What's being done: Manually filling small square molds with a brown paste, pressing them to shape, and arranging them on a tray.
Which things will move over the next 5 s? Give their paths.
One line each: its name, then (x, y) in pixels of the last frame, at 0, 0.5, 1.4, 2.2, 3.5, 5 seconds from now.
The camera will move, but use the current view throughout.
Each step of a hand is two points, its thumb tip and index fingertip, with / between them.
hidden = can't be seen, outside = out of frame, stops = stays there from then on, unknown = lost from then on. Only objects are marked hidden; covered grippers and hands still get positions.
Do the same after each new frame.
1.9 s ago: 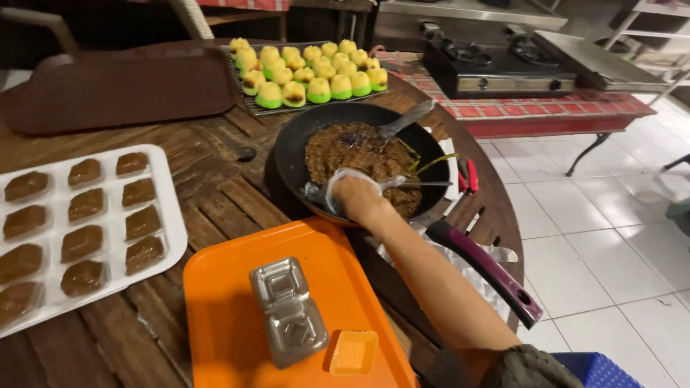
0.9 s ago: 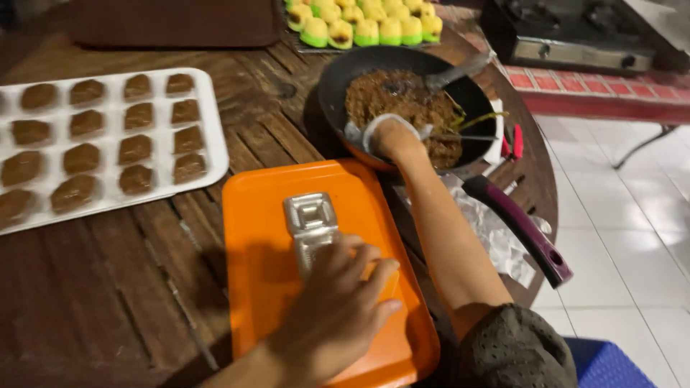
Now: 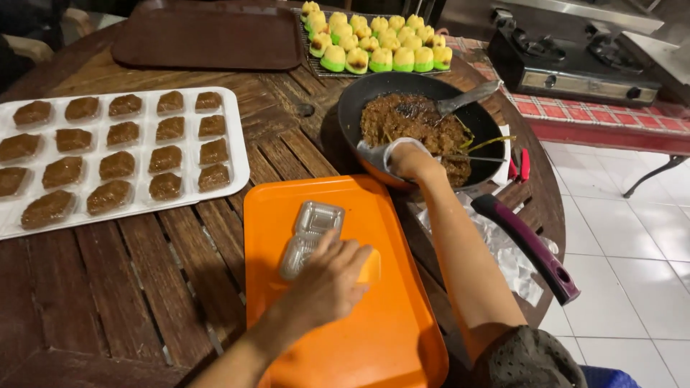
small orange square mold: (365, 266) (352, 220) (366, 189) (330, 202) (345, 172) (354, 180)
left hand: (367, 287)/(370, 252) (358, 243)/(358, 200) (376, 207)/(369, 167) (340, 214)/(329, 179) (323, 143)/(350, 143) (345, 165)/(349, 161)
right hand: (397, 166)/(398, 172) (395, 179)/(398, 168) (395, 154)/(388, 154) (335, 192)/(341, 195) (389, 165)/(395, 166) (409, 156)/(416, 156)

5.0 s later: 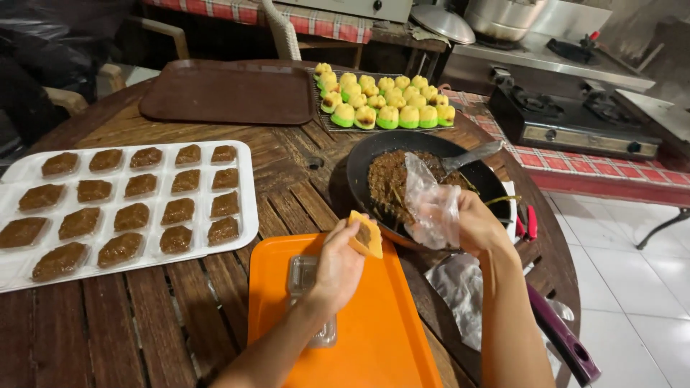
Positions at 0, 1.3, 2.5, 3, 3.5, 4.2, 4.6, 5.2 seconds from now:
small orange square mold: (364, 234) (354, 225) (357, 233) (344, 224) (349, 232) (350, 230) (352, 227) (351, 222)
left hand: (357, 222)/(361, 218) (336, 212)/(346, 208) (339, 218)/(347, 213) (324, 211)/(337, 204) (331, 216)/(345, 212) (331, 214)/(349, 213) (334, 209)/(349, 208) (348, 220)/(352, 222)
right hand: (421, 218)/(428, 217) (387, 208)/(387, 200) (360, 220)/(368, 229) (420, 170)/(418, 169) (374, 176)/(373, 179) (366, 190)/(372, 186) (386, 219)/(387, 215) (363, 249)/(370, 253)

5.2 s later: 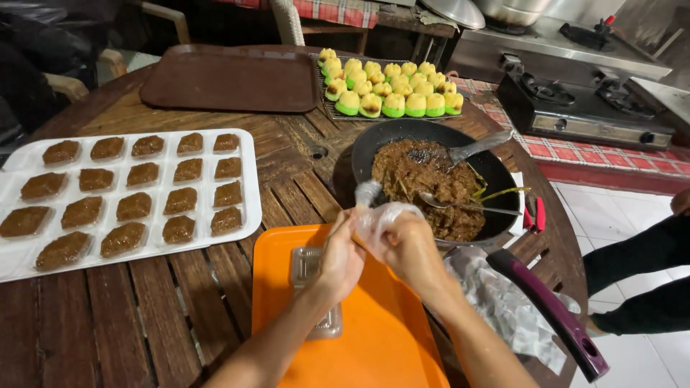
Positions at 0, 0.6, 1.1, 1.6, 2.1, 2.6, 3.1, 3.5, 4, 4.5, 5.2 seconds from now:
small orange square mold: (356, 216) (355, 211) (355, 211) (388, 269) (404, 273) (419, 300) (421, 308) (428, 319) (386, 258) (340, 212) (335, 210)
left hand: (354, 214)/(358, 216) (352, 213)/(358, 214) (350, 206)/(360, 208) (395, 239)/(408, 237) (424, 261)/(424, 229) (442, 288)/(447, 259) (447, 296)/(453, 265) (456, 317)/(467, 285) (382, 221)/(411, 222) (316, 190)/(335, 186) (342, 218)/(316, 188)
right hand: (369, 244)/(376, 248) (360, 237)/(366, 241) (362, 224)/(369, 227) (457, 170)/(407, 161) (439, 196)/(412, 143) (488, 153)/(432, 137) (489, 164)/(437, 130) (493, 167)/(430, 134) (460, 172)/(450, 149) (374, 222)/(367, 180) (328, 262)/(347, 193)

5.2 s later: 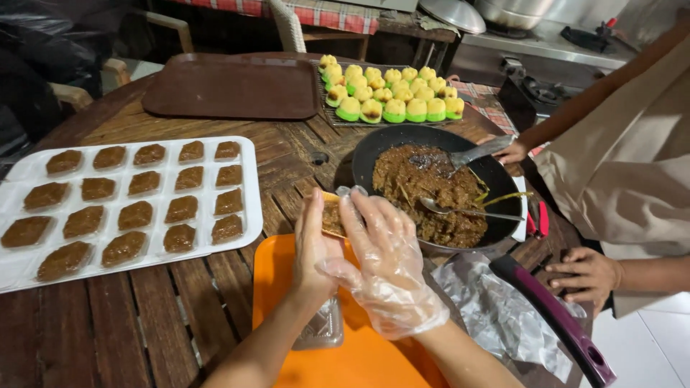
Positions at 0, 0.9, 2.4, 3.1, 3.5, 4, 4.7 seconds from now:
small orange square mold: (333, 216) (340, 217) (327, 219) (331, 220) (327, 221) (323, 224) (331, 233)
left hand: (340, 223)/(314, 194) (320, 191)/(324, 194) (305, 191)/(327, 200) (313, 198)/(333, 205) (305, 196)/(327, 205) (303, 199)/(324, 204) (314, 202)/(337, 212)
right hand: (325, 269)/(343, 199) (334, 268)/(334, 202) (339, 251)/(327, 209) (327, 248)/(315, 223) (325, 232)/(338, 197) (395, 191)/(385, 175) (404, 234)/(413, 225)

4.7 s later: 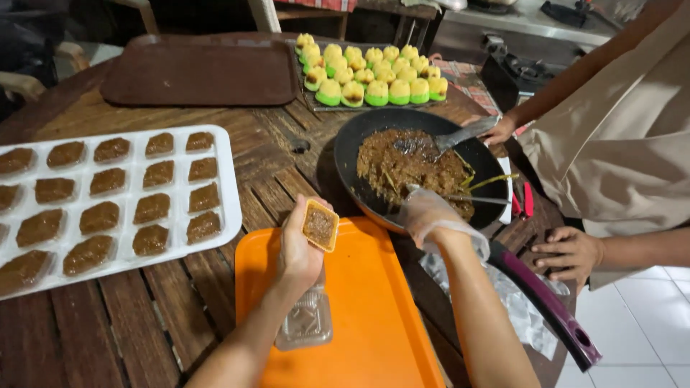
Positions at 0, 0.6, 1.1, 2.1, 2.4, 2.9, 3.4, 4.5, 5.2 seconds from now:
small orange square mold: (319, 225) (320, 222) (331, 217) (362, 219) (362, 217) (362, 213) (350, 211) (336, 207) (316, 205)
left hand: (299, 194)/(324, 203) (299, 191)/(323, 201) (321, 207)/(323, 198) (367, 232)/(359, 201) (371, 225)/(361, 194) (361, 218)/(358, 188) (332, 201)/(352, 192) (325, 199)/(336, 199) (290, 181)/(319, 202)
right hand: (395, 221)/(403, 211) (414, 249)/(416, 228) (419, 221)/(419, 214) (394, 207)/(383, 201) (365, 217)/(364, 198) (373, 203)/(365, 191) (376, 205)/(371, 196) (355, 218)/(352, 215) (340, 224)/(325, 221)

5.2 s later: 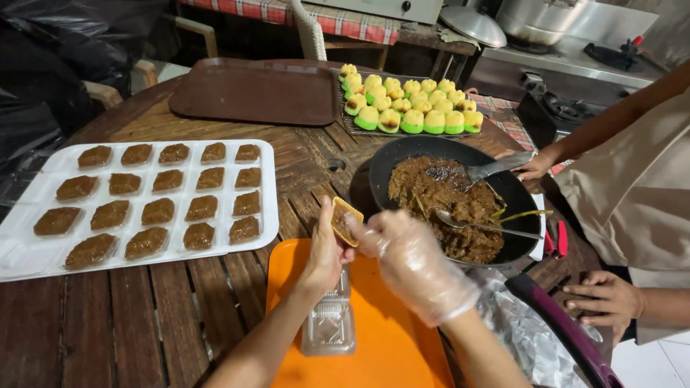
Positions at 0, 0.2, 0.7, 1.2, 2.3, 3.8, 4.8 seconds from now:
right hand: (369, 240)/(355, 236) (381, 245)/(360, 235) (371, 244)/(350, 224) (371, 240)/(358, 236) (388, 240)/(360, 224) (370, 227)/(366, 223) (380, 238)/(350, 199)

